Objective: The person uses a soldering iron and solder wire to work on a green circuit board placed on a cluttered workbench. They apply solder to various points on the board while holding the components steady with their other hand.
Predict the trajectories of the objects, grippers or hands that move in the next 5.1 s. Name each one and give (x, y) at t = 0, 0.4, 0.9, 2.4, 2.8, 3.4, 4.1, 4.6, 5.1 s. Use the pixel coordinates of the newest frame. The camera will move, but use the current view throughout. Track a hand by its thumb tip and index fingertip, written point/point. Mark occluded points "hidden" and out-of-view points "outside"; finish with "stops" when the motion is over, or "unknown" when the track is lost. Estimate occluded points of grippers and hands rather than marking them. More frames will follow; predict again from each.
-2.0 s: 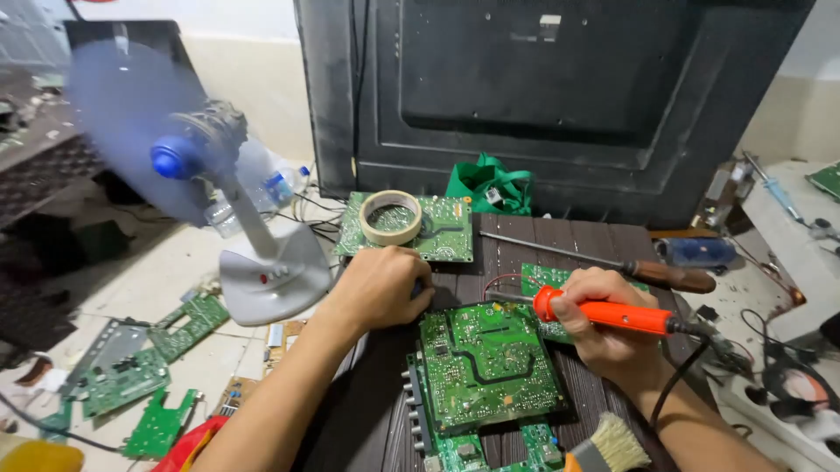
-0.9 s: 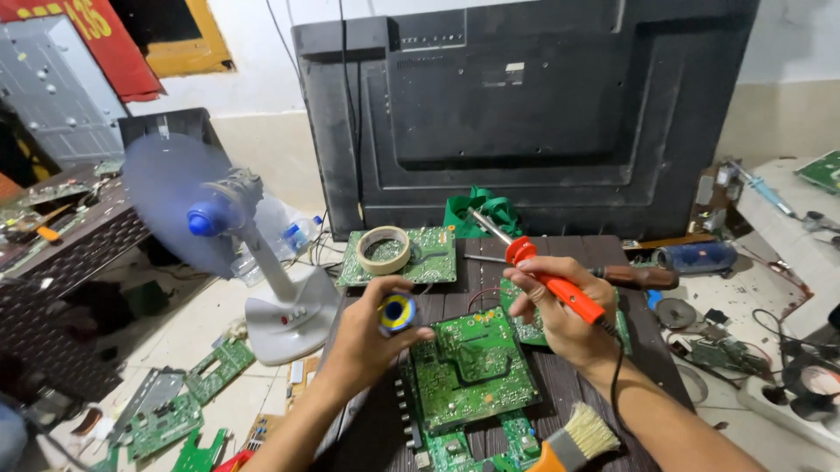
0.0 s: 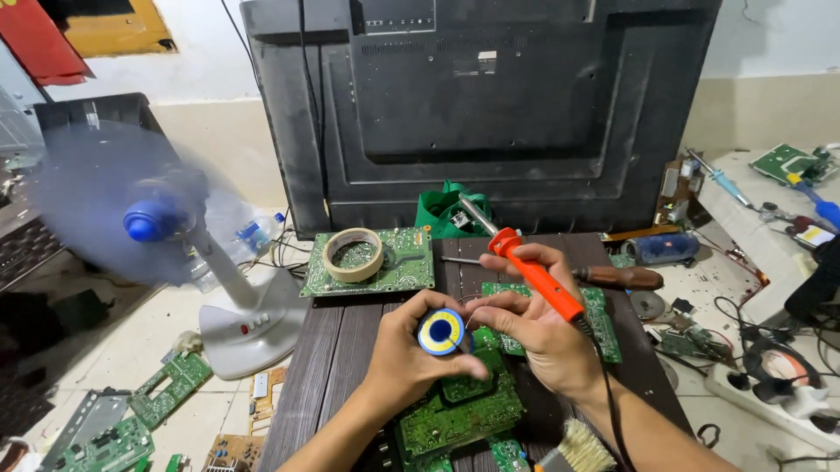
orange soldering iron: (522, 262) (527, 263) (515, 267) (513, 354) stops
blue and yellow solder wire spool: (441, 332) (411, 322) (394, 326) (362, 328) (360, 328) (358, 327) (361, 329) stops
left hand: (484, 374)/(461, 319) (462, 333)/(438, 300) (435, 323)/(428, 318) (389, 340)/(382, 341) (387, 340)/(382, 340) (385, 338)/(380, 339) (389, 339)/(382, 342) stops
right hand: (479, 318)/(512, 259) (477, 317)/(519, 260) (470, 319)/(512, 266) (504, 349)/(495, 365) (500, 349)/(492, 368) (502, 348)/(494, 365) stops

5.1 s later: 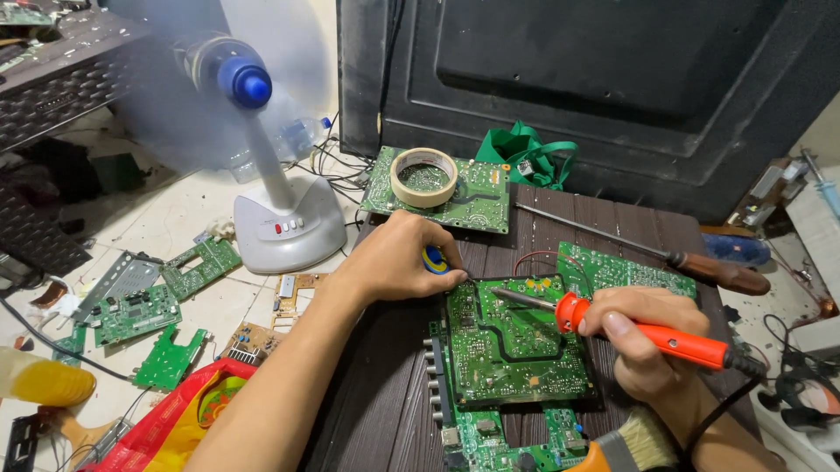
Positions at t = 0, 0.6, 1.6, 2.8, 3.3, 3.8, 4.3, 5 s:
orange soldering iron: (613, 325) (614, 324) (613, 325) (616, 326) (616, 326) (616, 326) (616, 325) (632, 324)
right hand: (615, 321)/(588, 331) (617, 320)/(590, 329) (614, 320)/(590, 327) (615, 323)/(591, 329) (616, 321)/(592, 329) (616, 322)/(592, 328) (617, 321)/(591, 329) (629, 316)/(607, 325)

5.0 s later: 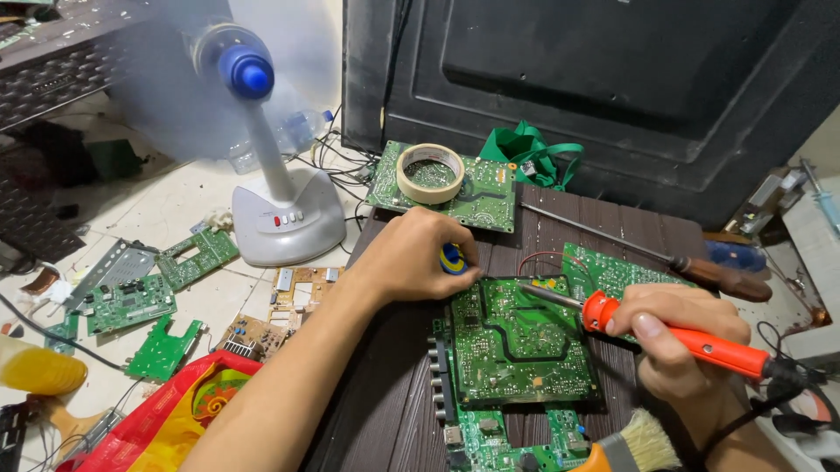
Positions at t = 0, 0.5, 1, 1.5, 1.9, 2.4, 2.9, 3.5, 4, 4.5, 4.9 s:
orange soldering iron: (642, 326) (632, 325) (630, 324) (626, 328) (619, 335) (616, 338) (609, 346) (610, 345) (608, 344) (626, 341) (635, 336)
right hand: (639, 319)/(616, 327) (629, 318)/(605, 329) (626, 319)/(603, 329) (617, 322)/(600, 336) (612, 331)/(592, 343) (607, 334)/(586, 347) (595, 339)/(580, 351) (598, 338)/(579, 350) (595, 338)/(579, 350) (617, 337)/(594, 347) (624, 333)/(600, 341)

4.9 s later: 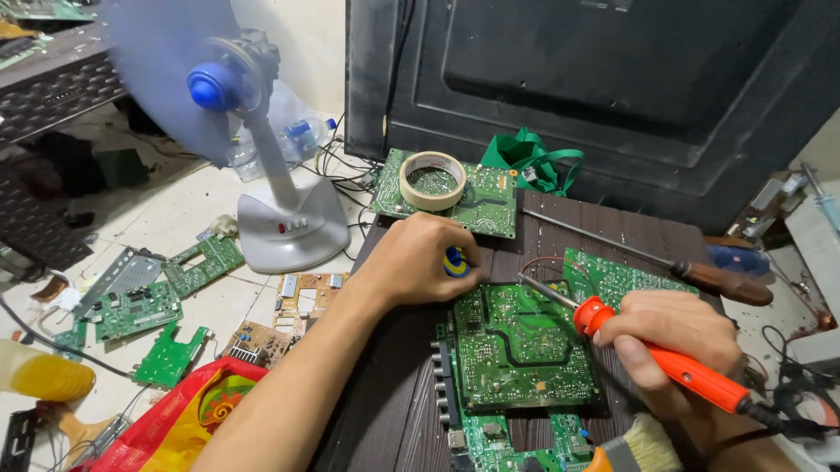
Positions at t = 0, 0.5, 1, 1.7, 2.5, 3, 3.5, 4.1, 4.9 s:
orange soldering iron: (633, 341) (633, 340) (610, 320) (578, 322) (570, 304) stops
blue and yellow solder wire spool: (455, 261) (440, 252) (426, 246) (427, 253) (425, 253) (423, 252) (417, 252) (425, 264) (426, 270)
left hand: (478, 274)/(472, 268) (471, 261)/(461, 259) (459, 245)/(450, 243) (453, 259)/(445, 252) (447, 259)/(439, 255) (445, 259)/(439, 255) (441, 258)/(433, 261) (444, 276)/(439, 273) (439, 284)/(441, 284)
right hand: (622, 338)/(599, 346) (619, 345)/(601, 355) (609, 333)/(583, 317) (576, 331)/(554, 342) (561, 315)/(557, 337) stops

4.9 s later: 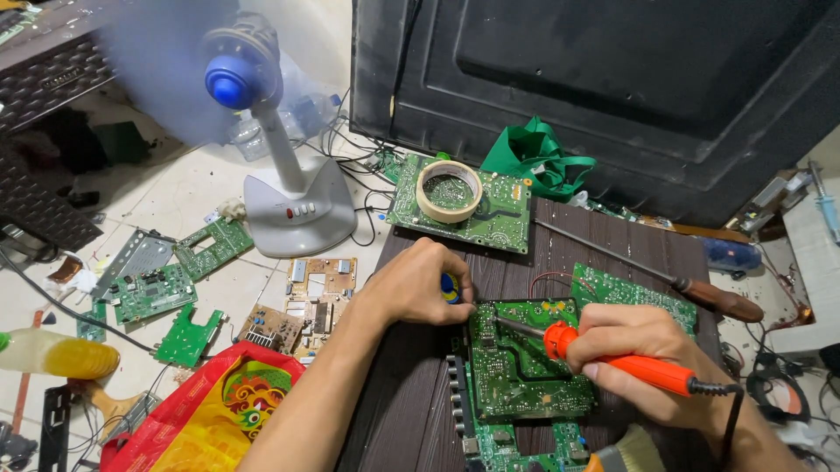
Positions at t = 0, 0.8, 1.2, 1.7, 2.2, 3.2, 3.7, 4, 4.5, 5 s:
orange soldering iron: (595, 351) (606, 356) (683, 381) (753, 420) outside (718, 444) (713, 444) (700, 434) hidden hidden
blue and yellow solder wire spool: (449, 287) (440, 269) (435, 262) (429, 255) (425, 261) (430, 270) stops
stacked green circuit boards: (529, 362) (529, 362) (529, 362) (529, 362) (529, 362) (536, 348) (496, 354) (498, 368) (490, 364) (490, 362)
left hand: (465, 307)/(466, 306) (463, 282)/(457, 283) (471, 273)/(461, 271) (479, 266)/(471, 264) (489, 278)/(476, 250) (517, 417)/(485, 312) (463, 414)/(448, 336) (472, 432)/(446, 378) (460, 427)/(416, 414) (459, 428)/(414, 418)
right hand: (585, 363)/(574, 376) (601, 371)/(591, 381) (680, 392)/(658, 400) (767, 462)/(749, 402) outside/(776, 469) (694, 461)/(701, 452) (689, 460)/(697, 449) (692, 434)/(714, 444) (606, 355)/(603, 343) (564, 316)/(571, 335)

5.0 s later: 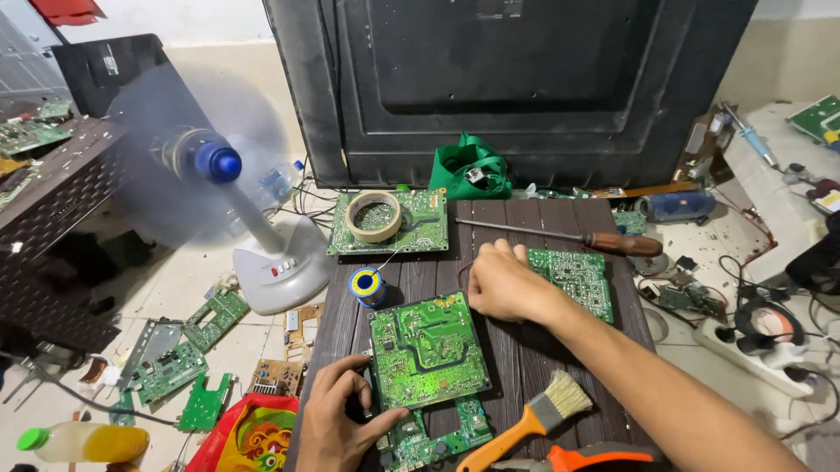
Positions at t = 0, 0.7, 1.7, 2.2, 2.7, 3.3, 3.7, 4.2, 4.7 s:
orange soldering iron: hidden hidden (596, 346) (596, 346) (596, 346) (615, 366) (617, 351) (599, 323) (552, 287)
stacked green circuit boards: (428, 351) (454, 347) (462, 358) stops
thin red and black wire: (465, 270) (479, 269) (478, 281) (467, 278) (466, 275) (469, 273) (468, 272) (471, 269) (464, 268)
left hand: (404, 411)/(361, 409) (437, 386)/(405, 364) (485, 311)/(485, 311) (489, 325)/(485, 316) (470, 308)/(470, 304) (469, 311)/(467, 310) (467, 314)/(464, 313) (470, 314)/(465, 314) (465, 306)/(458, 313)
right hand: (474, 295)/(481, 309) (507, 308)/(489, 293) (495, 326)/(495, 302) (498, 325)/(504, 326) (583, 329)/(581, 320) (630, 384)/(633, 373) (665, 381)/(637, 351) (646, 335)/(640, 327) (578, 293)/(599, 289)

